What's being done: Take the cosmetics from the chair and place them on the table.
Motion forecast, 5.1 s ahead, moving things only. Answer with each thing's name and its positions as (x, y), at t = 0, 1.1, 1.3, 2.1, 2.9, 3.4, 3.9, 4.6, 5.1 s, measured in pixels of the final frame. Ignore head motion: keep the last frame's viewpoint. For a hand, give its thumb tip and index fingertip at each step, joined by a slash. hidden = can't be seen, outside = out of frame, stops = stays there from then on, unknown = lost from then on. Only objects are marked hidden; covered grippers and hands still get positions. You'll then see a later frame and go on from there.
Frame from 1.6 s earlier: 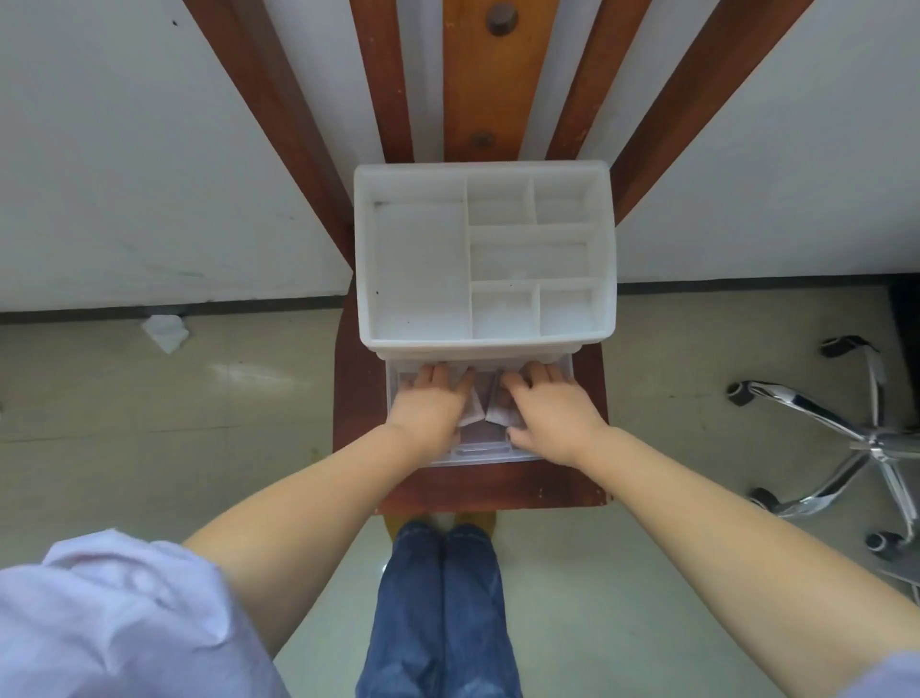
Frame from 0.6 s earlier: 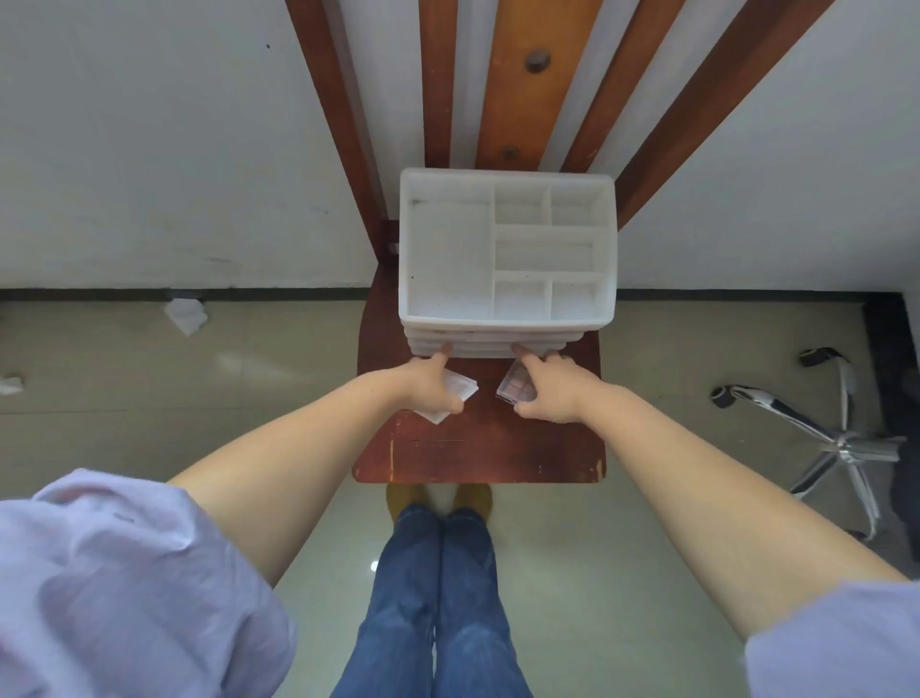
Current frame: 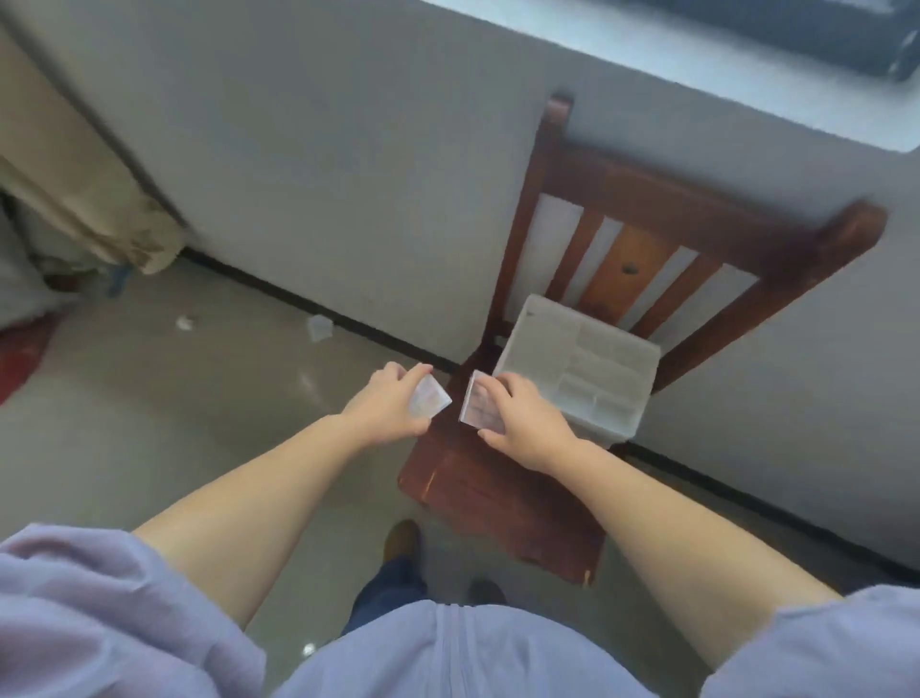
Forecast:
black nine-pan eyeshadow palette: (482, 402) outside hidden hidden hidden hidden hidden hidden hidden
right hand: (481, 428)/(479, 375) outside unknown

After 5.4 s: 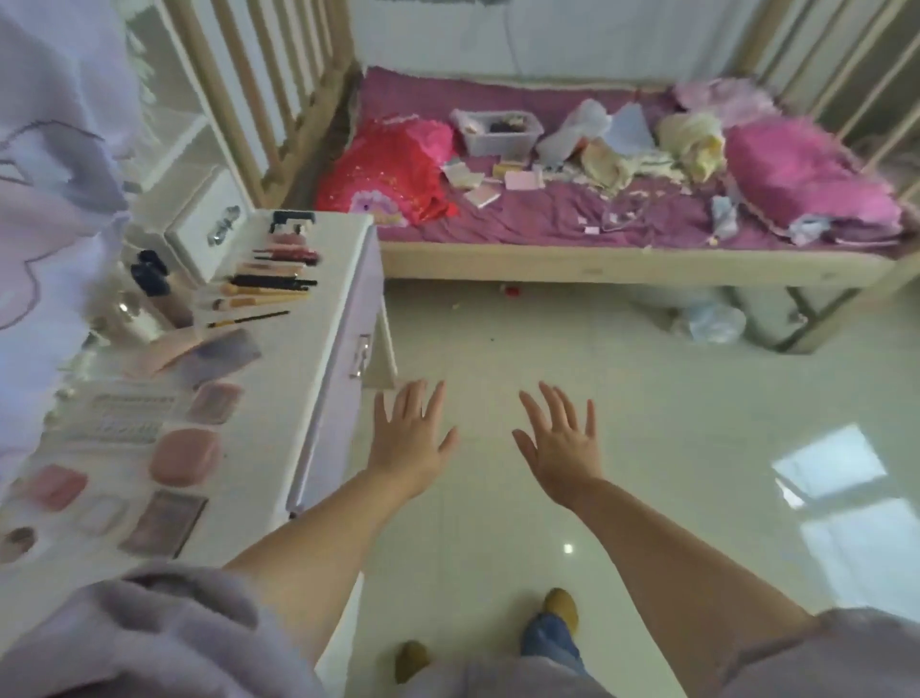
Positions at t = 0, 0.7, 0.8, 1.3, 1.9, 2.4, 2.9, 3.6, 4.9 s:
left hand: (459, 419)/(440, 377) outside outside outside outside outside outside outside outside
right hand: (526, 429)/(524, 388) outside outside outside outside outside outside outside outside

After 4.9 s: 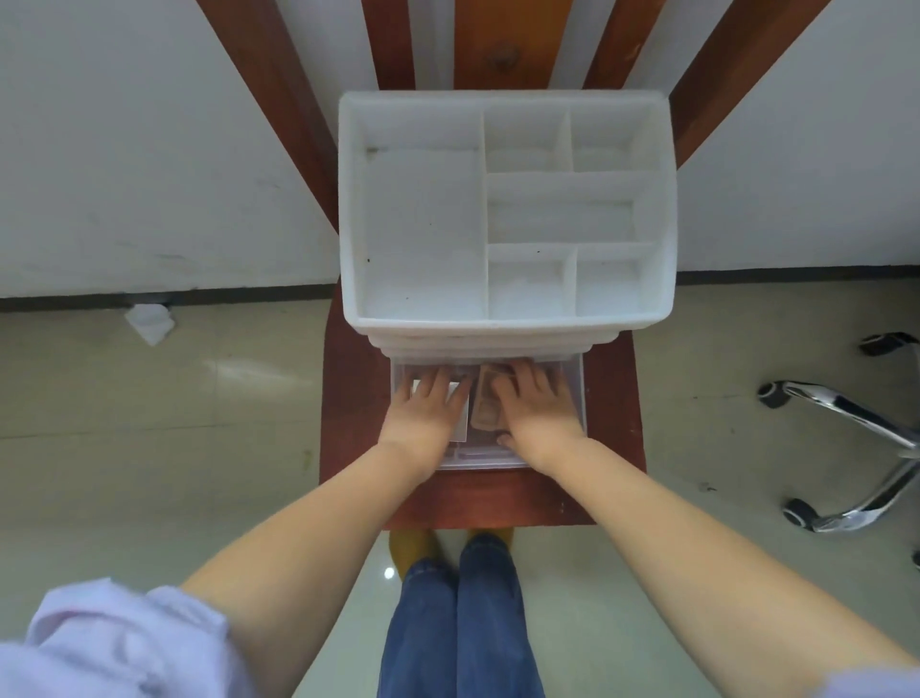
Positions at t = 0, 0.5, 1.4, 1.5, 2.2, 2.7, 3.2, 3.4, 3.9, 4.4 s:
silver mirrored powder compact: (447, 409) (447, 512) (403, 460) (379, 480) outside hidden hidden hidden hidden hidden
tan four-pan makeup palette: (493, 399) (528, 481) (531, 434) (515, 449) outside hidden hidden hidden hidden hidden
left hand: (432, 421)/(465, 362) (463, 530)/(452, 451) (420, 478)/(396, 408) (398, 503)/(366, 417) outside unknown
right hand: (499, 431)/(497, 375) (513, 517)/(509, 446) (539, 468)/(528, 386) (524, 489)/(506, 393) outside unknown

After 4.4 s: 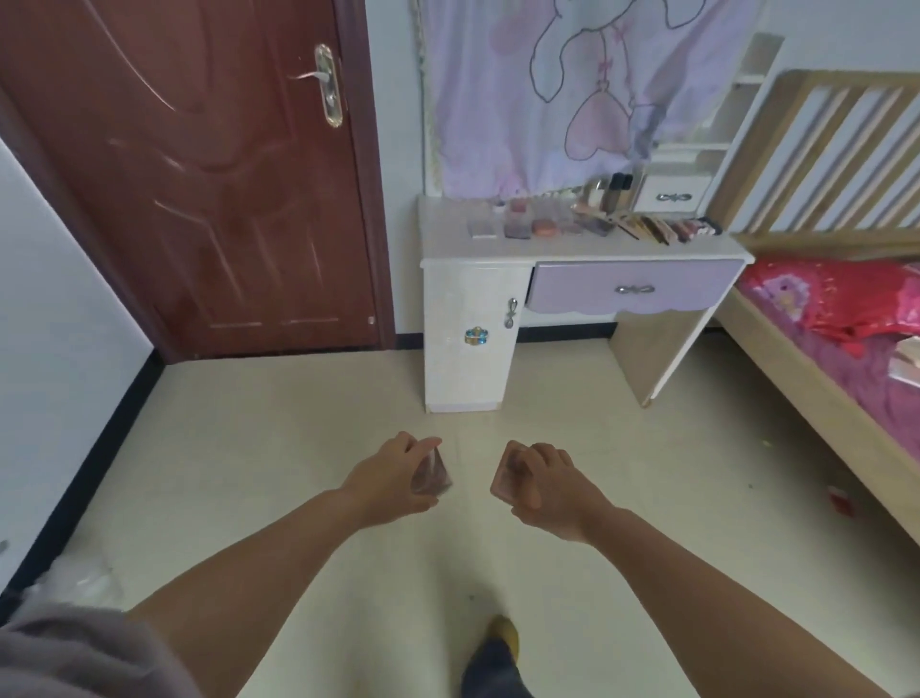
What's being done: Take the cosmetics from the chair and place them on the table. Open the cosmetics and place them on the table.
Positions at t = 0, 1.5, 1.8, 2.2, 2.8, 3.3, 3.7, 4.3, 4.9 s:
silver mirrored powder compact: (430, 472) (461, 249) (460, 252) (460, 252) (460, 252) (460, 252) (460, 252) (460, 252) (456, 194)
tan four-pan makeup palette: (512, 474) (494, 245) (490, 211) (484, 178) (467, 181) (440, 197) (438, 210) (436, 202) (436, 202)
left hand: (439, 495)/(439, 432) (465, 249)/(467, 231) (474, 204)/(476, 210) (473, 169)/(492, 176) (454, 172)/(477, 179) (433, 195)/(439, 196) (424, 210)/(431, 215) (433, 227)/(438, 230) (447, 178)/(467, 191)
right hand: (514, 507)/(517, 452) (499, 257)/(493, 244) (492, 223)/(486, 207) (482, 190)/(480, 176) (478, 162)/(474, 166) (452, 188)/(446, 188) (449, 198)/(446, 204) (454, 212)/(451, 216) (456, 190)/(454, 184)

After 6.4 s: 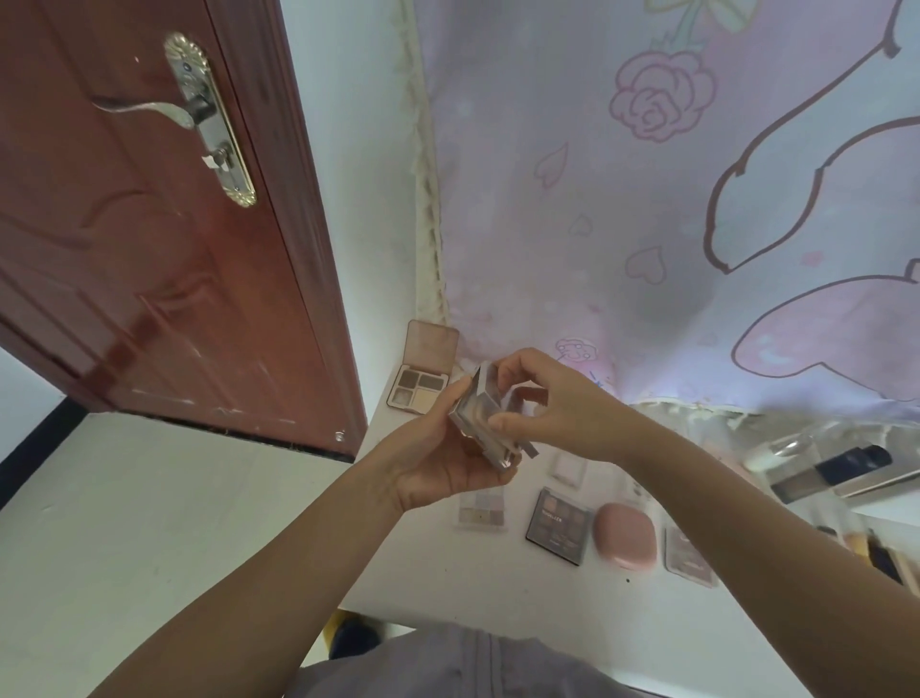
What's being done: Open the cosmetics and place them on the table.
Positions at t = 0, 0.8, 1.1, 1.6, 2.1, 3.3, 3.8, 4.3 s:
clear pastel eyeshadow palette: (482, 505) (482, 505) (482, 505) (482, 505) (482, 505) (476, 500) (445, 499) (478, 392)
silver mirrored powder compact: (489, 423) (430, 419) (432, 412) (413, 456) (393, 448) stops
left hand: (483, 377)/(520, 408) (412, 395)/(472, 409) (414, 386)/(470, 399) (387, 445)/(409, 443) (366, 433)/(365, 446) (451, 464)/(498, 487) (412, 483)/(448, 490) (470, 409)/(476, 396)
right hand: (482, 423)/(494, 394) (459, 413)/(445, 379) (451, 405)/(443, 368) (442, 414)/(438, 424) (423, 418)/(420, 422) (505, 449)/(492, 449) (480, 444)/(469, 449) (506, 365)/(496, 362)

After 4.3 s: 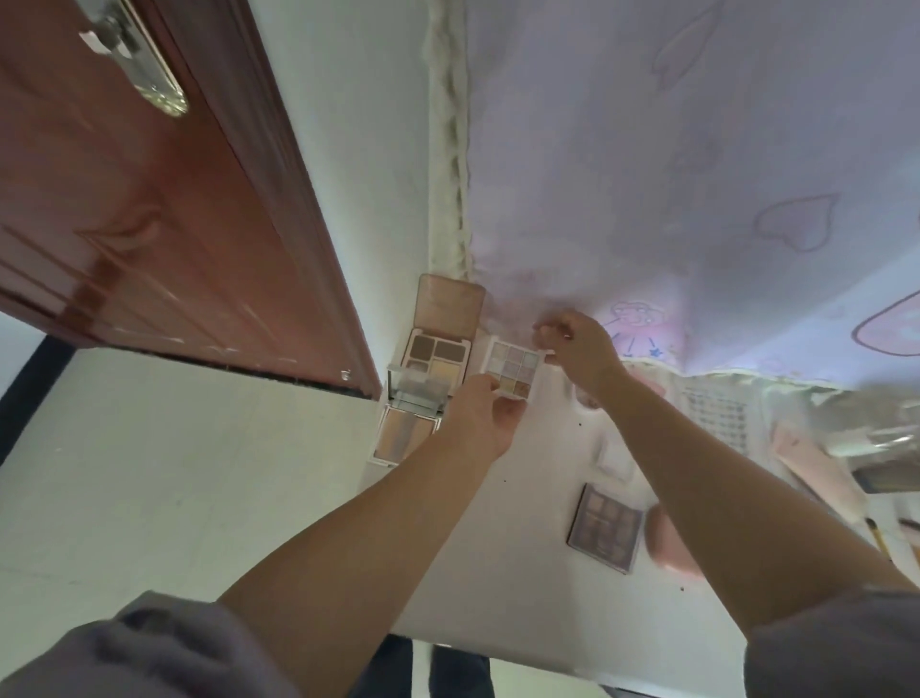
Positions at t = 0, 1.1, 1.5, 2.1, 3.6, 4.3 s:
black nine-pan eyeshadow palette: (605, 528) (583, 516) (554, 494) (438, 537) (377, 535) (377, 535)
small round eyeshadow pot: (585, 396) (585, 396) (585, 396) (585, 396) (585, 396) (609, 412)
left hand: (502, 395)/(510, 381) (566, 505)/(573, 488) (532, 460)/(580, 487) (413, 503)/(458, 517) (588, 443)/(579, 408) (589, 381)/(612, 408)
right hand: (545, 332)/(533, 329) (594, 570)/(593, 513) (536, 537)/(552, 478) (484, 484)/(471, 485) (648, 450)/(639, 427) (603, 407)/(596, 392)

